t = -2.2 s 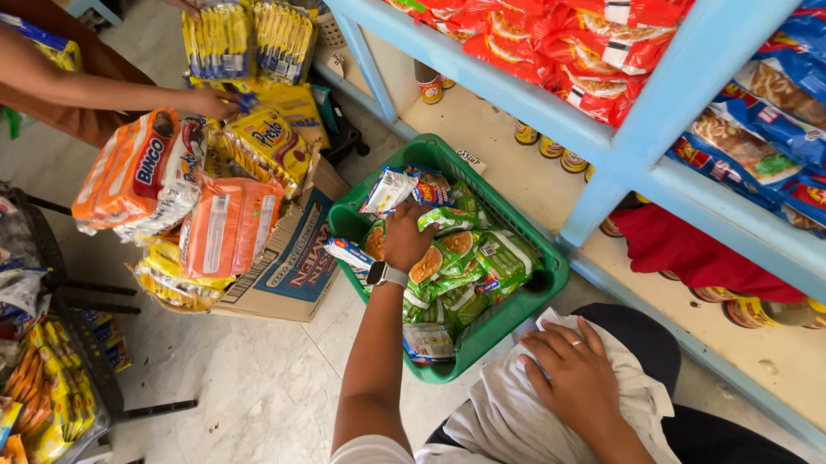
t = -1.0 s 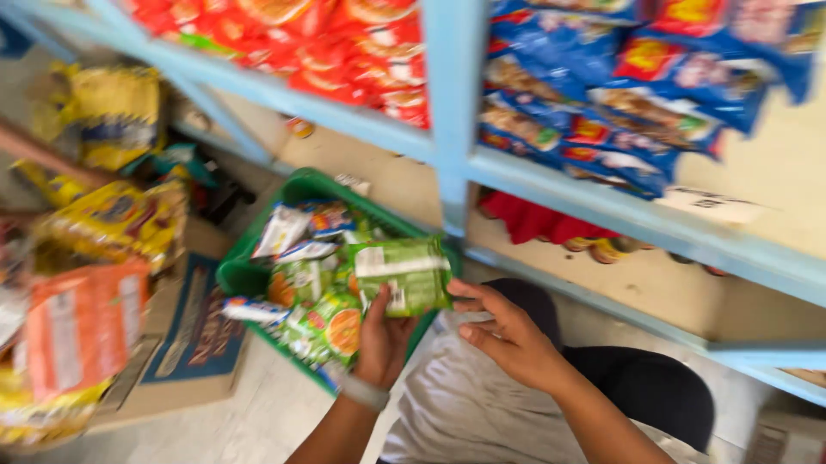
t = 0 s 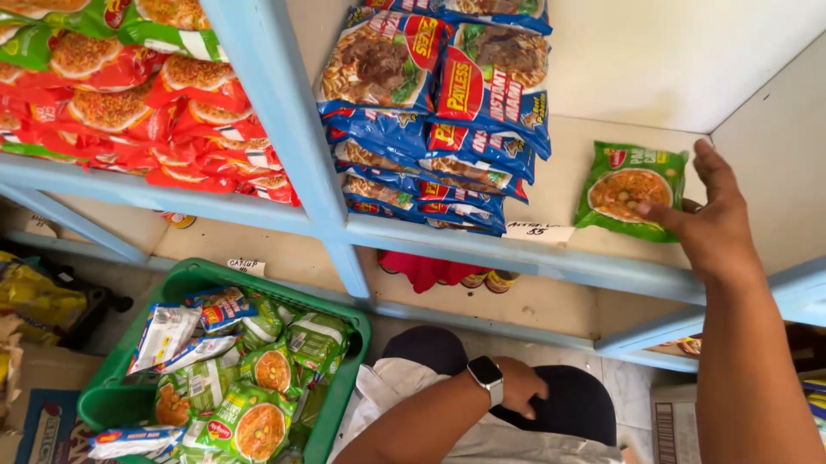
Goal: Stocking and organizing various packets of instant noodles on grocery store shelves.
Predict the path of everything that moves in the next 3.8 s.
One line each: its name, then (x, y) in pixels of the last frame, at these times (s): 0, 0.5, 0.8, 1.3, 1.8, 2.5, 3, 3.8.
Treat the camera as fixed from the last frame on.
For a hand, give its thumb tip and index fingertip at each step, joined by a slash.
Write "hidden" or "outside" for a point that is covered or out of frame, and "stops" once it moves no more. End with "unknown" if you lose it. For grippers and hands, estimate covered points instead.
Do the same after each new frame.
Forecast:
green Pancit Canton noodle packet: (632, 191) (603, 173) (607, 187) (618, 179) (624, 183) (636, 176) (640, 158) (556, 130)
left hand: (528, 422)/(535, 402) (537, 407)/(537, 396) (639, 365)/(658, 362) (659, 291)/(636, 233) (659, 297)/(639, 240) (624, 298)/(653, 266) (615, 298)/(654, 264) (627, 307)/(646, 270)
right hand: (643, 207)/(697, 139) (603, 175)/(612, 144) (648, 162)/(637, 148) (643, 133)/(642, 127) (638, 145)/(652, 113) (588, 197)/(598, 167) (623, 184)/(634, 141) (551, 164)/(538, 132)

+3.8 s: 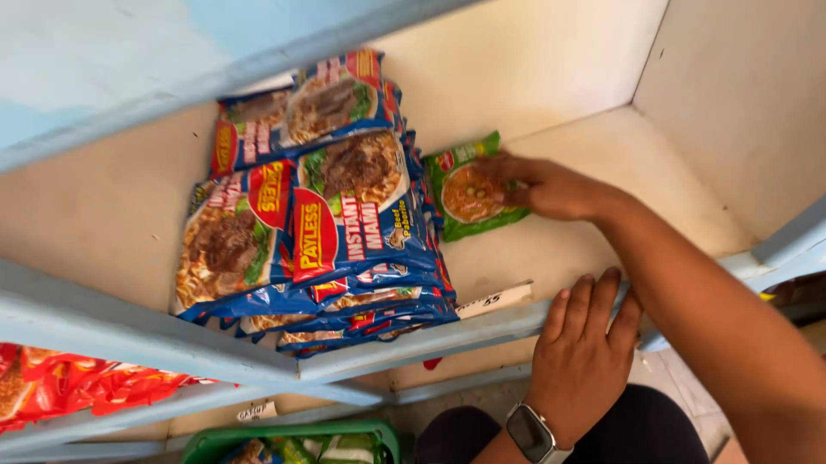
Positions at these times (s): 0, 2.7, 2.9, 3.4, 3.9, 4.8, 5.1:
green Pancit Canton noodle packet: outside outside outside outside (517, 426) (636, 185) (596, 176)
left hand: (630, 335)/(631, 291) outside outside outside outside/(409, 449) (645, 332)/(623, 277) (631, 320)/(646, 265)
right hand: (496, 203)/(471, 176) (641, 360)/(641, 345) (555, 442)/(551, 430) outside (540, 462)/(526, 425) (702, 199)/(751, 128) (629, 175)/(643, 132)

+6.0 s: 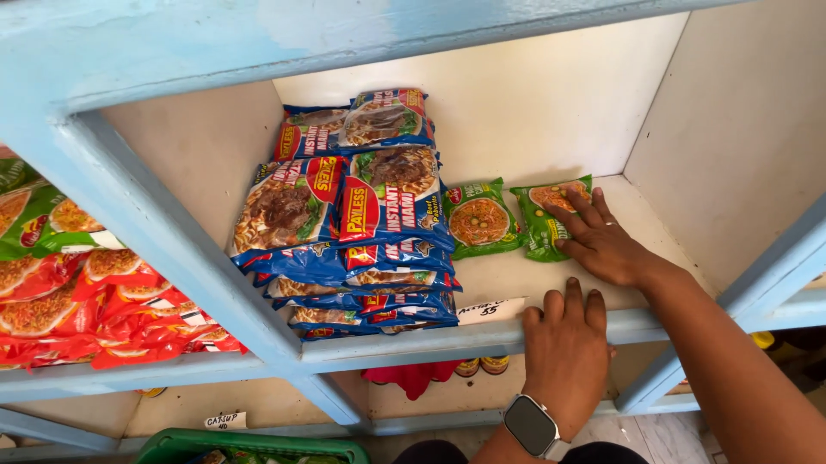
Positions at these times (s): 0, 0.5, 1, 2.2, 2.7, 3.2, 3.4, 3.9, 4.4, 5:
green Pancit Canton noodle packet: (555, 217) (541, 195) (531, 193) (548, 196) stops
green Pancit Canton noodle packet: outside outside outside outside outside outside outside outside outside (628, 400)
left hand: (611, 352)/(591, 294) (610, 340)/(595, 284) (609, 342)/(594, 284) (600, 310)/(598, 279) (552, 422)/(541, 391) outside outside outside outside outside/(560, 431)
right hand: (562, 243)/(550, 206) (550, 219)/(529, 186) (518, 183)/(509, 162) (550, 143)/(550, 124) unknown

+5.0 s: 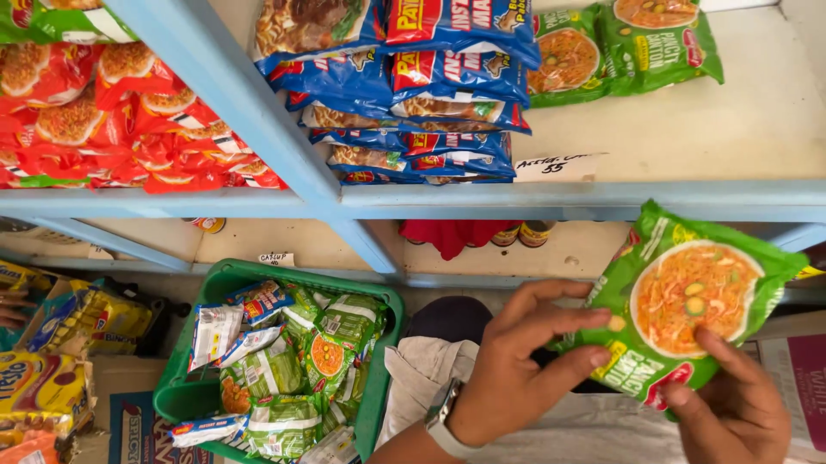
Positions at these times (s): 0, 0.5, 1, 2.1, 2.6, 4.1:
green Pancit Canton noodle packet: (661, 41) (661, 41) (661, 41) (661, 41) (661, 41) (682, 59)
green Pancit Canton noodle packet: (678, 307) (711, 241) (752, 61) (586, 47) (591, 60) (594, 55)
left hand: (602, 361)/(602, 322) (651, 311)/(643, 276) (713, 234)/(706, 162) (708, 378)/(724, 350) (695, 347)/(746, 343) (731, 372)/(785, 375)
right hand: (674, 388)/(725, 331) (671, 329)/(685, 305) (727, 158)/(763, 113) (587, 35)/(583, 6) (567, 50)/(561, 9) (683, 26)/(672, 28)

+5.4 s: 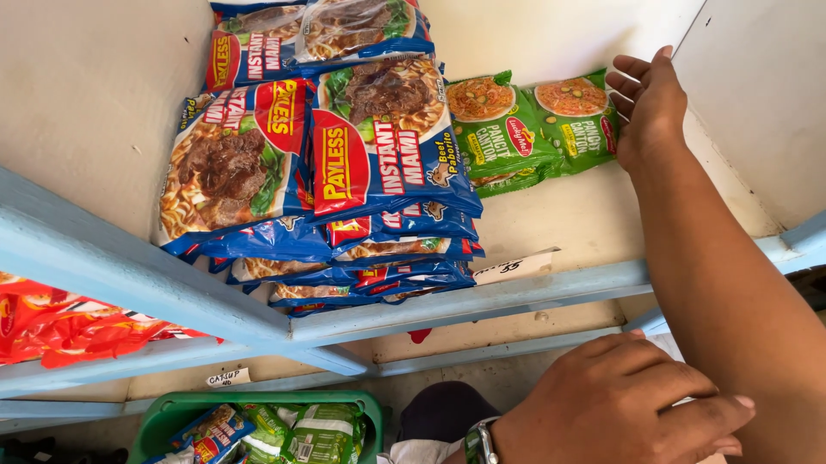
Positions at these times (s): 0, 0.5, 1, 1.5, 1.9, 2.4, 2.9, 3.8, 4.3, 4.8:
left hand: (722, 451)/(724, 414) (713, 443)/(713, 408) (716, 441)/(715, 406) (713, 443)/(713, 408) (713, 440)/(713, 407) (714, 438)/(715, 407) (714, 438)/(714, 404) (711, 435)/(712, 402) stops
right hand: (668, 50)/(616, 61) (675, 55)/(624, 64) (666, 52)/(617, 62) (665, 52)/(616, 62) (664, 54)/(617, 64) (659, 52)/(612, 63) (661, 52)/(613, 62) (659, 51)/(611, 62) (658, 51)/(611, 62) (649, 50)/(604, 63)

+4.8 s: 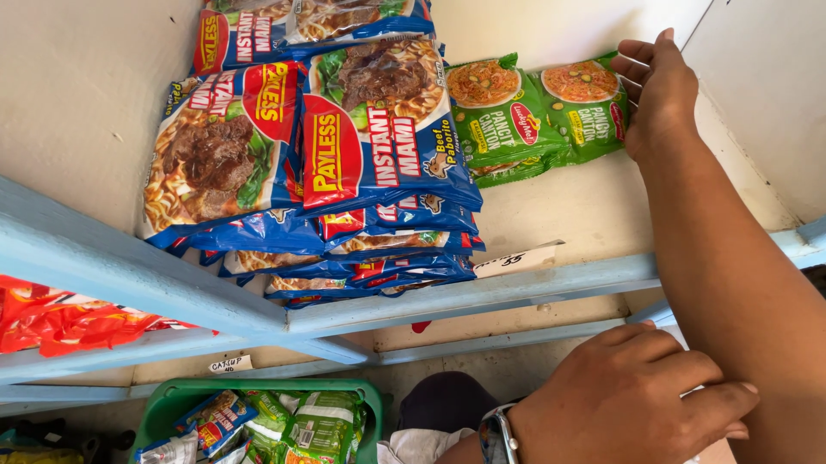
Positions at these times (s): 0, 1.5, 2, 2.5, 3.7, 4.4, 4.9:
green Pancit Canton noodle packet: (585, 108) (550, 118) stops
green Pancit Canton noodle packet: (324, 423) (324, 423) (324, 423) (310, 412) (551, 373) (655, 179) (612, 130)
left hand: (723, 436)/(724, 405) (666, 375)/(668, 362) (467, 436)/(472, 416) (324, 456)/(306, 428) (535, 461)/(472, 372) (640, 265)/(589, 175) (635, 303)/(587, 216)
right hand: (672, 33)/(624, 48) (587, 77)/(584, 59) unknown

